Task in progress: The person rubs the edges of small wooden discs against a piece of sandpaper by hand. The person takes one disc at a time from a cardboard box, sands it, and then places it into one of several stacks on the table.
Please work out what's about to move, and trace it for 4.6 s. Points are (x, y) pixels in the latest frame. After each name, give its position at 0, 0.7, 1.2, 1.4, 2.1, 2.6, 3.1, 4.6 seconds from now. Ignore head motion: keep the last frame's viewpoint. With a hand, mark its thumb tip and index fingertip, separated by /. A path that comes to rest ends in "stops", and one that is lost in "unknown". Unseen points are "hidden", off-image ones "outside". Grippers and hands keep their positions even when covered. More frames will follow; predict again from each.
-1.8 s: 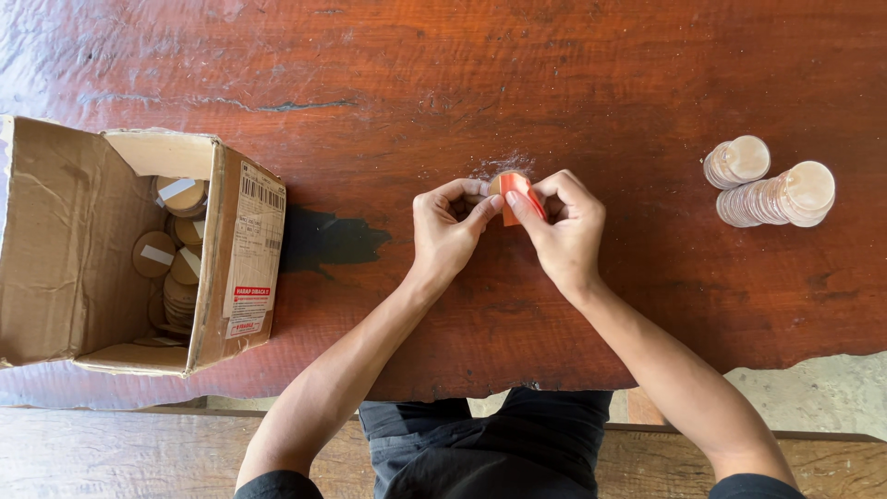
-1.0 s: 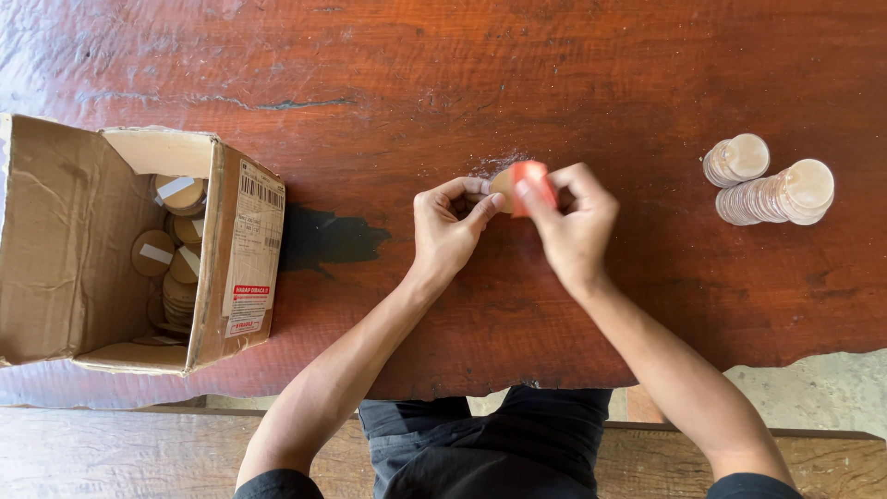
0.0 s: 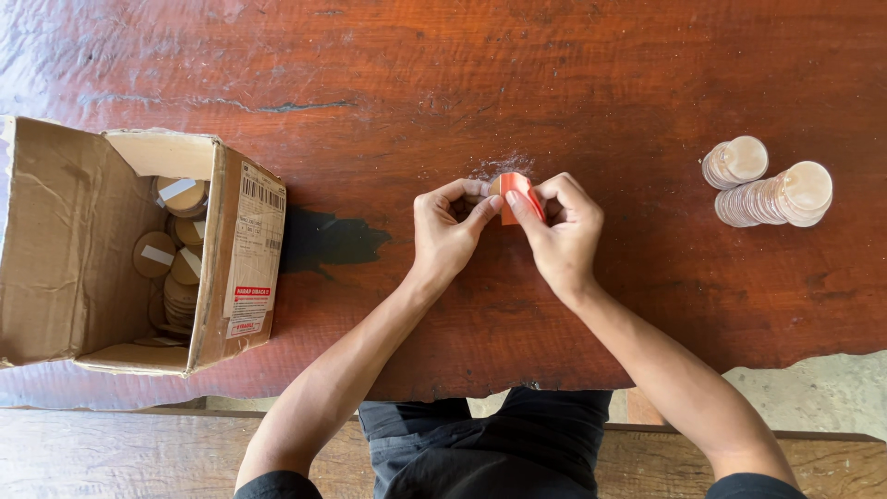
folded orange sandpaper: (517, 197) (539, 183) (529, 186) (534, 184) (517, 197) (517, 196) (529, 186) (516, 193)
right hand: (512, 189)/(530, 201) (535, 172)/(549, 186) (523, 181)/(538, 190) (530, 176)/(544, 188) (512, 190)/(528, 201) (510, 190)/(524, 197) (525, 180)/(539, 190) (510, 189)/(524, 202)

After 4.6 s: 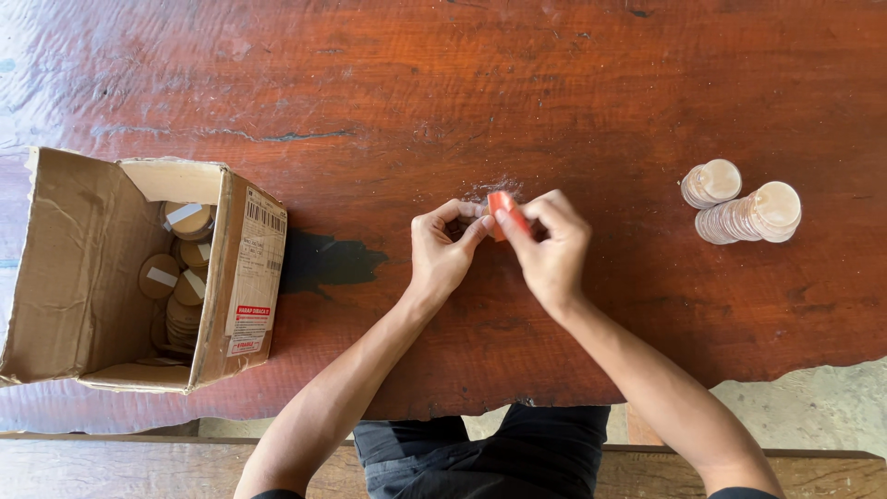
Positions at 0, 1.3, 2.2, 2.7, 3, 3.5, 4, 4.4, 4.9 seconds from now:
folded orange sandpaper: (506, 213) (505, 212) (506, 213) (524, 196) (506, 211) (520, 199) (521, 197) (522, 195) (501, 213)
right hand: (500, 209)/(514, 222) (499, 207)/(513, 220) (500, 208)/(516, 217) (522, 191)/(532, 203) (498, 207)/(510, 212) (515, 198)/(524, 200) (516, 194)/(525, 193) (518, 192)/(525, 190) (498, 213)/(503, 205)

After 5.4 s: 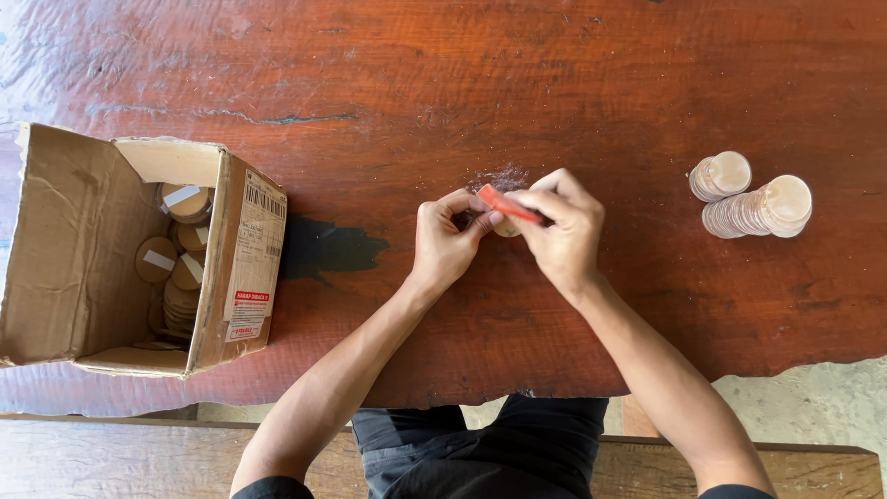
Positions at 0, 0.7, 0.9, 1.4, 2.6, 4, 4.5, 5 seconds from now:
folded orange sandpaper: (504, 204) (501, 207) (518, 192) (508, 200) (542, 177) (539, 181) stops
small wooden disc: (507, 225) (505, 226) (511, 220) (509, 225) (742, 152) (734, 176) stops
small wooden disc: (186, 198) (186, 198) (186, 198) (186, 198) (186, 198) (189, 211) (193, 209) (154, 220)
left hand: (505, 213)/(498, 216) (505, 214)/(498, 217) (502, 213)/(500, 212) (504, 213)/(500, 212) (721, 167)/(700, 158) (198, 246)/(193, 204) (187, 226)/(189, 225) (141, 233)/(145, 192)
right hand: (500, 202)/(504, 198) (497, 203)/(501, 199) (513, 188)/(519, 185) (502, 203)/(509, 194) (541, 175)/(548, 187) (538, 181)/(548, 197) stops

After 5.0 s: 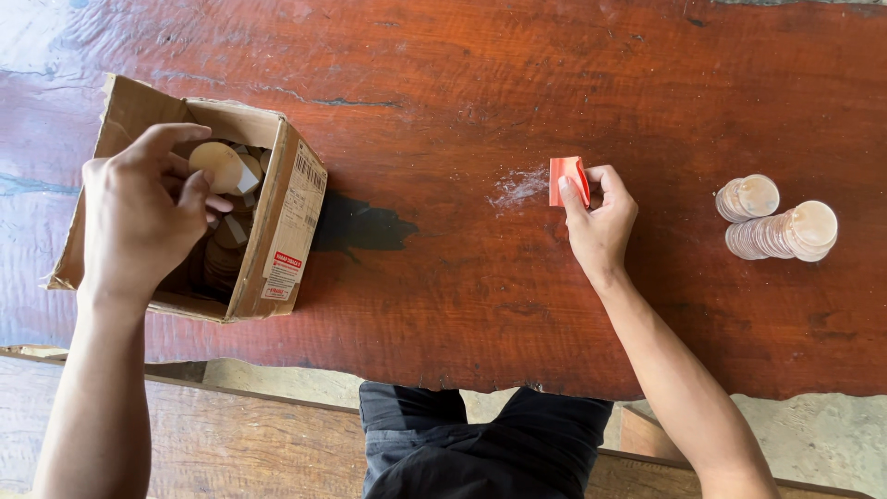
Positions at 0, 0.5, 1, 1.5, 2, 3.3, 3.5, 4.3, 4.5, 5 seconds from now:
folded orange sandpaper: (567, 179) (570, 180) (575, 179) (587, 176) (588, 174) (604, 181) (577, 184) (574, 189) (565, 195) (553, 201)
small wooden disc: (215, 168) (217, 185) (228, 208) (226, 199) (274, 147) (548, 176) stops
left hand: (202, 178)/(211, 140) (210, 189)/(206, 146) (214, 205)/(237, 179) (211, 188)/(214, 205) (266, 146)/(263, 133) (541, 183)/(537, 184) stops
right hand: (568, 178)/(573, 192) (570, 179)/(576, 191) (574, 176)/(579, 192) (584, 175)/(591, 188) (585, 173)/(594, 189) (606, 171)/(607, 182) (573, 181)/(580, 191) (567, 185)/(576, 196) (559, 191)/(572, 199) (544, 196)/(557, 208)

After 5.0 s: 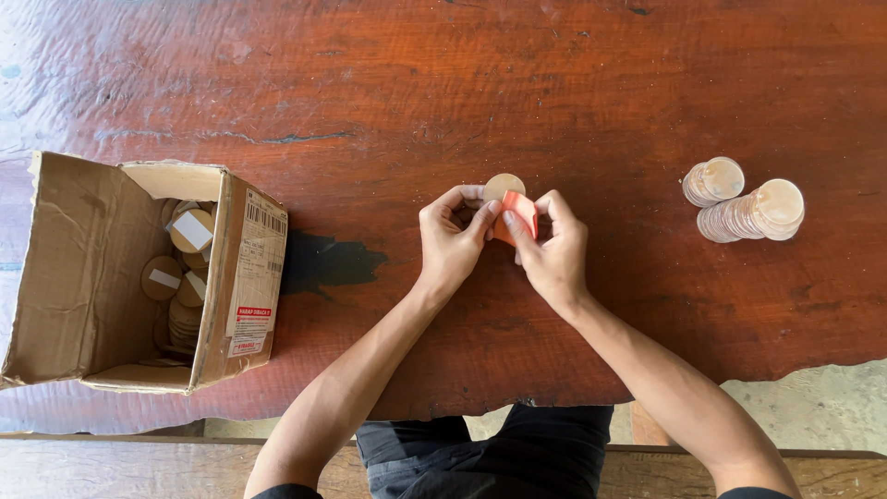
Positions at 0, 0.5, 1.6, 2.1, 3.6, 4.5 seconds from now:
folded orange sandpaper: (517, 216) (537, 203) (522, 210) (540, 199) (521, 208) (541, 196)
right hand: (507, 213)/(523, 223) (530, 198)/(543, 208) (517, 206)/(534, 216) (534, 193)/(548, 205) (512, 205)/(534, 209) (536, 191)/(555, 202)

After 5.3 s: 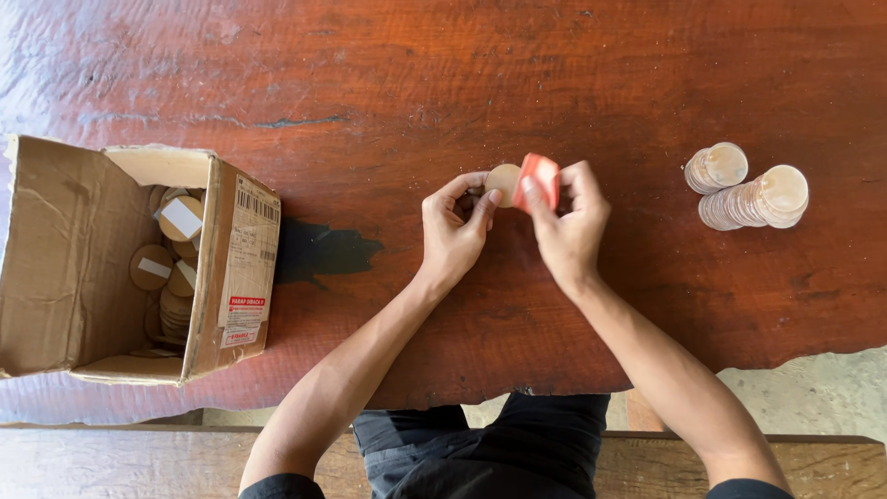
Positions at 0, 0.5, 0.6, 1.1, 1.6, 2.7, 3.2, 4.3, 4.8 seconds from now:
folded orange sandpaper: (538, 182) (522, 189) (519, 190) (541, 177) (528, 186) (542, 178) stops
right hand: (531, 178)/(551, 192) (512, 187)/(533, 193) (510, 187)/(531, 197) (529, 176)/(549, 190) (518, 183)/(538, 197) (535, 174)/(553, 188) (527, 180)/(546, 191) (534, 172)/(553, 188) (527, 177)/(546, 188)

